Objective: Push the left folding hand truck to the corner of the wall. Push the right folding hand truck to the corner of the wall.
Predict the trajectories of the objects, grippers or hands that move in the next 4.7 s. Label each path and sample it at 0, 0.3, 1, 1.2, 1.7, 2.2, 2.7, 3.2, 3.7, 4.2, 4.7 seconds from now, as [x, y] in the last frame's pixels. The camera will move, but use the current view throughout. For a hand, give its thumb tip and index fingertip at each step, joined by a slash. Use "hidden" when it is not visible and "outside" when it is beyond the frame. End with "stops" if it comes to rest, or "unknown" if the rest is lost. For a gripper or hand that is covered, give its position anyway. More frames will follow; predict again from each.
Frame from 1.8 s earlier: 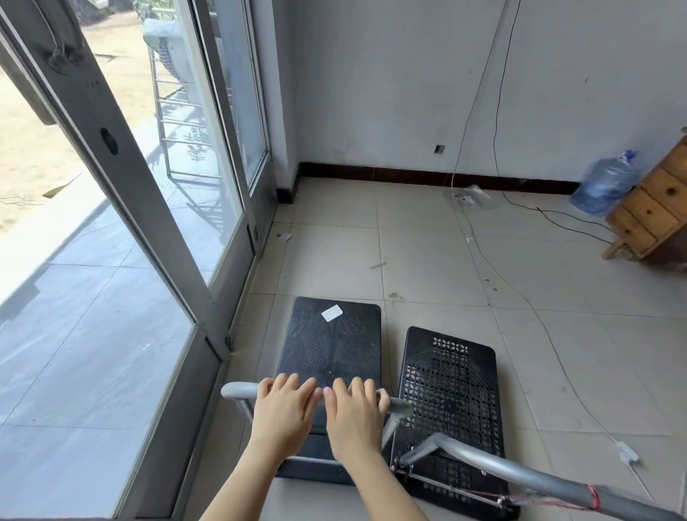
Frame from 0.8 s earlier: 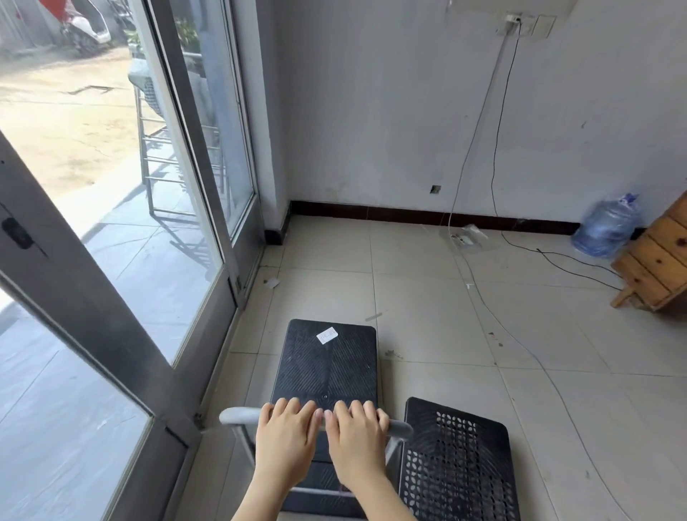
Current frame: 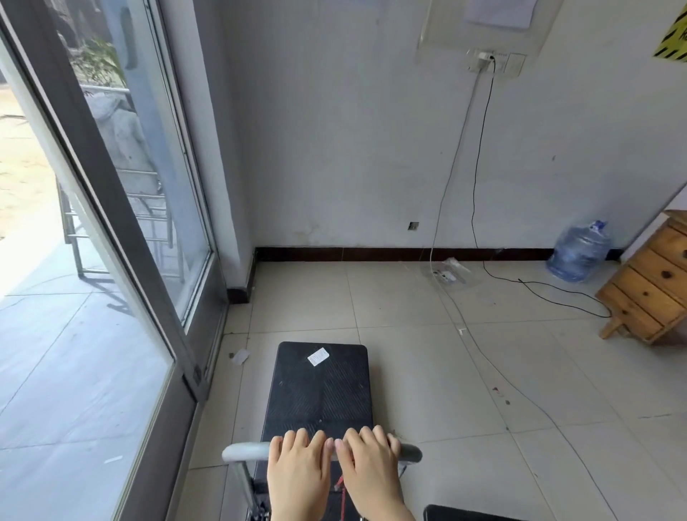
folding hand truck with solid black deck: [320, 414] [322, 372] [313, 305] [308, 290] [307, 270] [307, 269] [306, 270] [305, 290] stops
left hand: [325, 442]/[316, 462] [328, 371]/[320, 386] [322, 264]/[318, 277] [316, 239]/[312, 256] [307, 208]/[304, 225] [304, 199]/[303, 216] [297, 227]/[296, 221] [294, 159]/[299, 165] [339, 187]/[338, 195] [385, 251]/[370, 261] [487, 415]/[451, 413]
right hand: [341, 442]/[350, 456] [341, 372]/[348, 385] [332, 268]/[336, 277] [327, 247]/[330, 257] [317, 219]/[320, 227] [313, 208]/[315, 218] [308, 206]/[312, 212] [314, 169]/[319, 176] [349, 201]/[354, 204] [392, 270]/[397, 274] [504, 464]/[507, 465]

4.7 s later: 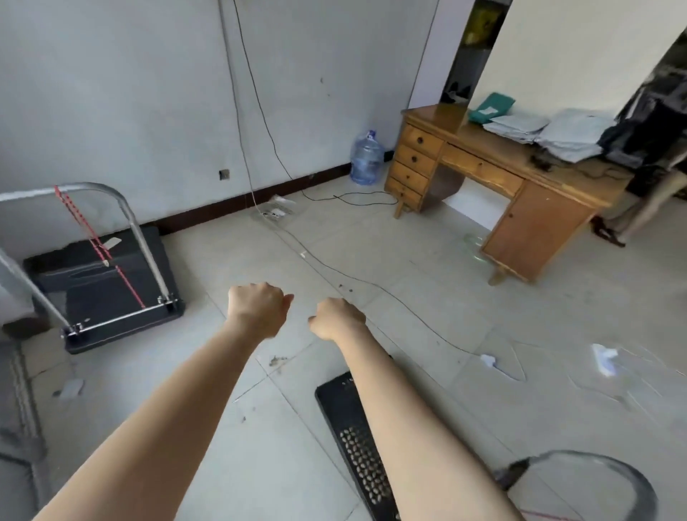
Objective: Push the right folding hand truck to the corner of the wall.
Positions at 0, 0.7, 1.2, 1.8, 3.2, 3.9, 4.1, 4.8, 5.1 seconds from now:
folding hand truck with perforated black deck: [365, 451] [365, 451] [426, 470] [412, 455] [340, 391] [307, 332] [294, 319] [255, 268] [243, 251]
left hand: [292, 289]/[272, 304] [559, 430]/[531, 440] outside outside [413, 413]/[413, 430] [351, 305]/[352, 317] [333, 281]/[335, 293] [266, 210]/[266, 220] [250, 188]/[250, 198]
right hand: [316, 316]/[322, 317] [602, 468]/[603, 472] outside outside [424, 407]/[429, 414] [361, 300]/[365, 306] [343, 277]/[347, 284] [274, 209]/[281, 215] [258, 188]/[264, 194]

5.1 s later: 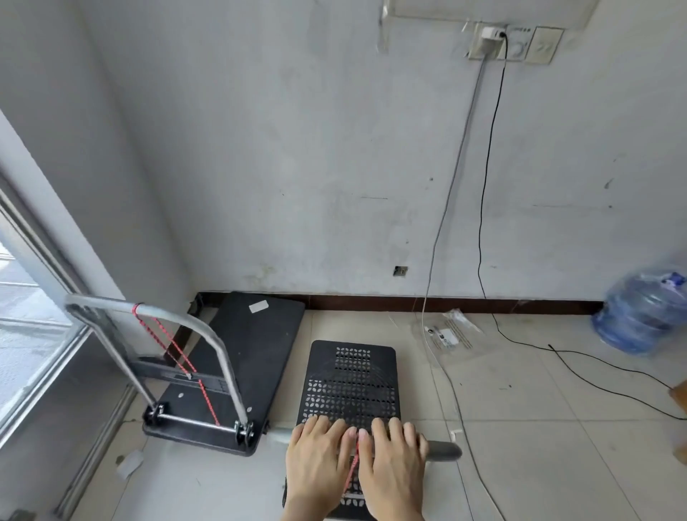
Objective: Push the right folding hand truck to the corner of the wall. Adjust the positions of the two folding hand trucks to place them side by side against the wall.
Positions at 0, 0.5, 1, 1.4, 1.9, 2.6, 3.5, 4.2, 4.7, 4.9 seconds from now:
folding hand truck with solid black deck: [215, 365] [215, 365] [215, 365] [215, 365] [213, 353] [227, 358] [233, 348] [227, 358] stops
folding hand truck with perforated black deck: [350, 408] [350, 371] [349, 357] [347, 367] stops
left hand: [349, 431]/[339, 452] [354, 339]/[348, 357] [345, 313]/[337, 324] [238, 259]/[230, 275] [113, 266]/[109, 276] [117, 296]/[117, 305] [151, 287]/[151, 298] [228, 241]/[225, 243] [355, 268]/[345, 275] [375, 299]/[362, 311]
right hand: [366, 432]/[374, 445] [369, 342]/[374, 353] [358, 317]/[366, 332] [284, 243]/[296, 259] [141, 262]/[157, 264] [130, 294]/[139, 305] [167, 282]/[178, 293] [253, 235]/[270, 238] [367, 265]/[375, 269] [382, 306]/[387, 314]

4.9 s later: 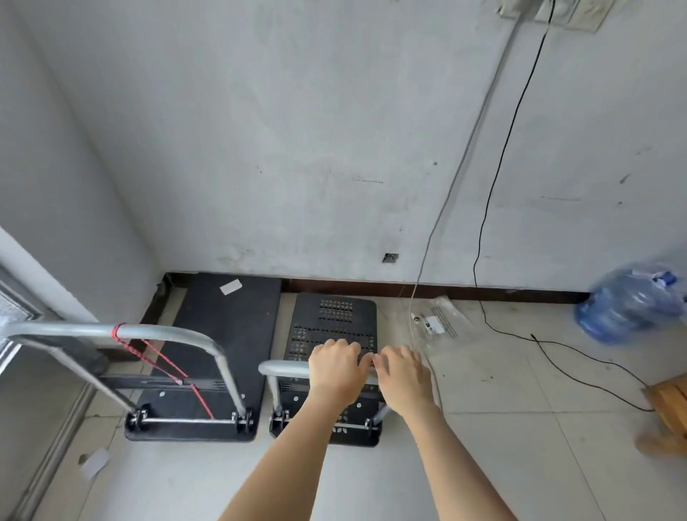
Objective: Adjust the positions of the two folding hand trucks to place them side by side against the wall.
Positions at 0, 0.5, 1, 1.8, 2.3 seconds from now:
folding hand truck with perforated black deck: [333, 365] [333, 369] [324, 362] [313, 369] [312, 370]
left hand: [369, 348]/[352, 357] [346, 366]/[331, 387] [320, 356]/[304, 375] [310, 370]/[295, 391] [313, 370]/[300, 392]
right hand: [377, 353]/[382, 358] [362, 369]/[364, 383] [337, 362]/[340, 376] [329, 375]/[333, 391] [333, 373]/[335, 387]

